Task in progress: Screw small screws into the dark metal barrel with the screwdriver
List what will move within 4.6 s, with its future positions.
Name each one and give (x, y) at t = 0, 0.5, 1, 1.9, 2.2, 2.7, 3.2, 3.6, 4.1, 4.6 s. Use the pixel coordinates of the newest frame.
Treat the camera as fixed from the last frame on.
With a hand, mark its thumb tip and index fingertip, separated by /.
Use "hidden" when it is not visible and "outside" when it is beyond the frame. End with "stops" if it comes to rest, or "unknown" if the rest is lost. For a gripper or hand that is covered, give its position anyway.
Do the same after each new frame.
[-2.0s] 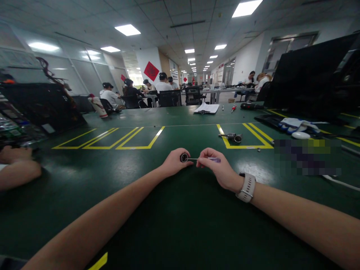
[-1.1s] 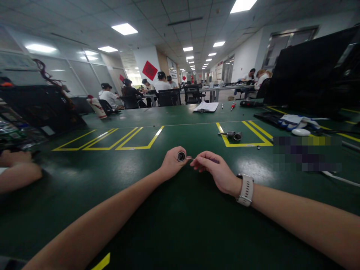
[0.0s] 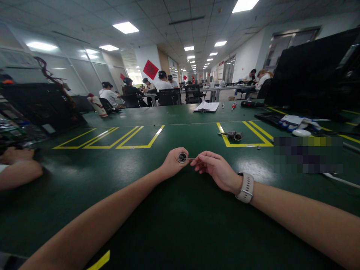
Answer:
purple-handled screwdriver: (201, 160) (202, 160) (202, 161) (206, 163) (203, 168) (203, 161) (203, 160) (204, 160) (207, 159) (210, 161)
right hand: (200, 156)/(198, 161) (198, 158)/(197, 163) (199, 157)/(197, 162) (198, 161)/(195, 167) (194, 167)/(193, 171) (198, 159)/(197, 166) (201, 156)/(199, 161) (202, 155)/(201, 159) (205, 155)/(205, 160) (205, 157)/(206, 162)

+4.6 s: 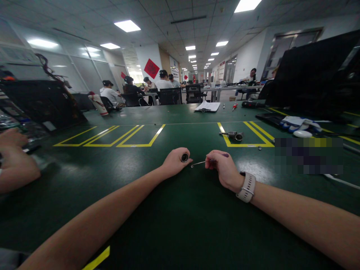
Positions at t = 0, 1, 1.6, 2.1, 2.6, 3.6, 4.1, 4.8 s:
purple-handled screwdriver: (211, 160) (213, 160) (213, 161) (215, 157) (207, 161) (209, 162) (210, 164) (205, 165)
right hand: (207, 156)/(207, 161) (209, 156)/(209, 163) (208, 157)/(209, 163) (212, 152)/(211, 159) (199, 159)/(197, 166) (202, 158)/(201, 166) (203, 161)/(204, 170) (198, 164)/(196, 169)

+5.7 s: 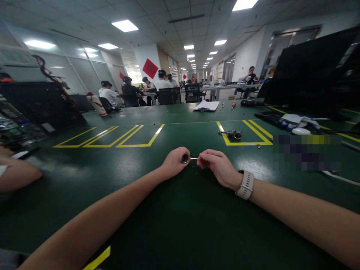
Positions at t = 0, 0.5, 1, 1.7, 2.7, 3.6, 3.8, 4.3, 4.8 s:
purple-handled screwdriver: (204, 158) (203, 157) (204, 157) (205, 159) (204, 154) (183, 163) (182, 175) (189, 140) hidden
dark metal barrel: (184, 158) (184, 156) (185, 157) (186, 160) (188, 158) hidden hidden (181, 135) (188, 129)
left hand: (190, 159)/(188, 159) (191, 158)/(187, 158) (190, 159)/(187, 159) (191, 161)/(189, 162) (192, 163)/(191, 159) (183, 148)/(190, 148) (183, 145)/(189, 147) (182, 145)/(187, 145) (185, 148)/(189, 148)
right hand: (200, 155)/(200, 161) (201, 154)/(200, 160) (201, 153)/(201, 159) (202, 154)/(202, 160) (198, 157)/(194, 155) (174, 169)/(174, 160) (177, 178)/(172, 169) (187, 146)/(184, 140) unknown

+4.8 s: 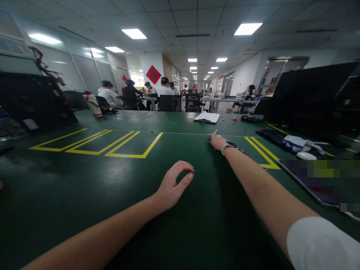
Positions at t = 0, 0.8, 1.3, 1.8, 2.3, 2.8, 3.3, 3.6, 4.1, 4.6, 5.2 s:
purple-handled screwdriver: hidden hidden hidden (213, 179) (246, 155) (229, 184) (223, 247) (246, 209) (237, 212) (238, 222) (241, 219)
dark metal barrel: (196, 151) (209, 140) stops
dark metal barrel: hidden hidden (224, 146) (208, 191) (211, 191) (207, 194) (204, 190) (202, 187) (204, 192) (204, 193) (205, 196)
dark metal barrel: (250, 160) (250, 160) (250, 160) (250, 160) (234, 149) (245, 152) stops
small screw: hidden hidden hidden hidden hidden hidden hidden (211, 230) (211, 230) (214, 230) (206, 196)
left hand: (191, 174)/(195, 173) (195, 178)/(197, 176) (196, 181)/(197, 171) (203, 196)/(207, 172) (201, 194)/(212, 182) (208, 198)/(210, 182) (202, 195)/(204, 178) (203, 195)/(201, 176) (204, 194)/(202, 178) (205, 196)/(203, 181) (206, 198)/(204, 182)

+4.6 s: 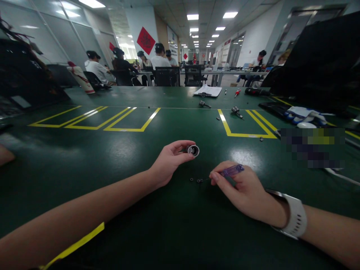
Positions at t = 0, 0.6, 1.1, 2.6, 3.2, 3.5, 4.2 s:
small screw: (201, 181) (196, 154) hidden hidden hidden hidden hidden
small screw: (198, 181) (198, 181) (198, 181) (198, 181) (195, 152) hidden hidden
left hand: (196, 156)/(195, 144) (196, 157)/(196, 145) (194, 154)/(193, 145) (189, 150)/(190, 144) (195, 153)/(195, 146) (197, 154)/(196, 147) (195, 152)/(194, 147)
right hand: (213, 175)/(212, 183) (216, 170)/(208, 165) (207, 175)/(197, 165) (209, 178)/(207, 185) (211, 176)/(203, 169) (210, 176)/(202, 169) (212, 174)/(204, 171)

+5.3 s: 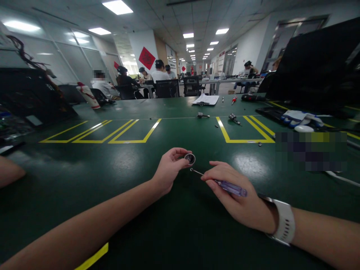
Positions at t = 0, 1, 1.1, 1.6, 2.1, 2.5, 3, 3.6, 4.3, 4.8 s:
purple-handled screwdriver: (220, 184) (215, 181) (215, 181) (213, 182) (212, 185) (217, 177) (210, 141) (204, 156) (200, 153) (202, 154)
dark metal barrel: (190, 159) (192, 161) (192, 161) (192, 162) (192, 162) (186, 154) (183, 143) (180, 149) stops
left hand: (192, 160)/(188, 153) (194, 159)/(194, 155) (194, 159)/(194, 155) (194, 160)/(194, 156) (194, 161)/(195, 155) (191, 162)/(191, 145) (192, 151)/(184, 141) (189, 154)/(186, 150) (187, 152)/(184, 153) (189, 151)/(184, 153)
right hand: (210, 184)/(201, 181) (206, 182)/(198, 173) (206, 182)/(198, 173) (205, 183)/(198, 175) (205, 183)/(197, 177) (209, 178)/(201, 171) (201, 141)/(198, 142) (196, 156)/(192, 156) (199, 151)/(195, 151) (197, 154)/(193, 155)

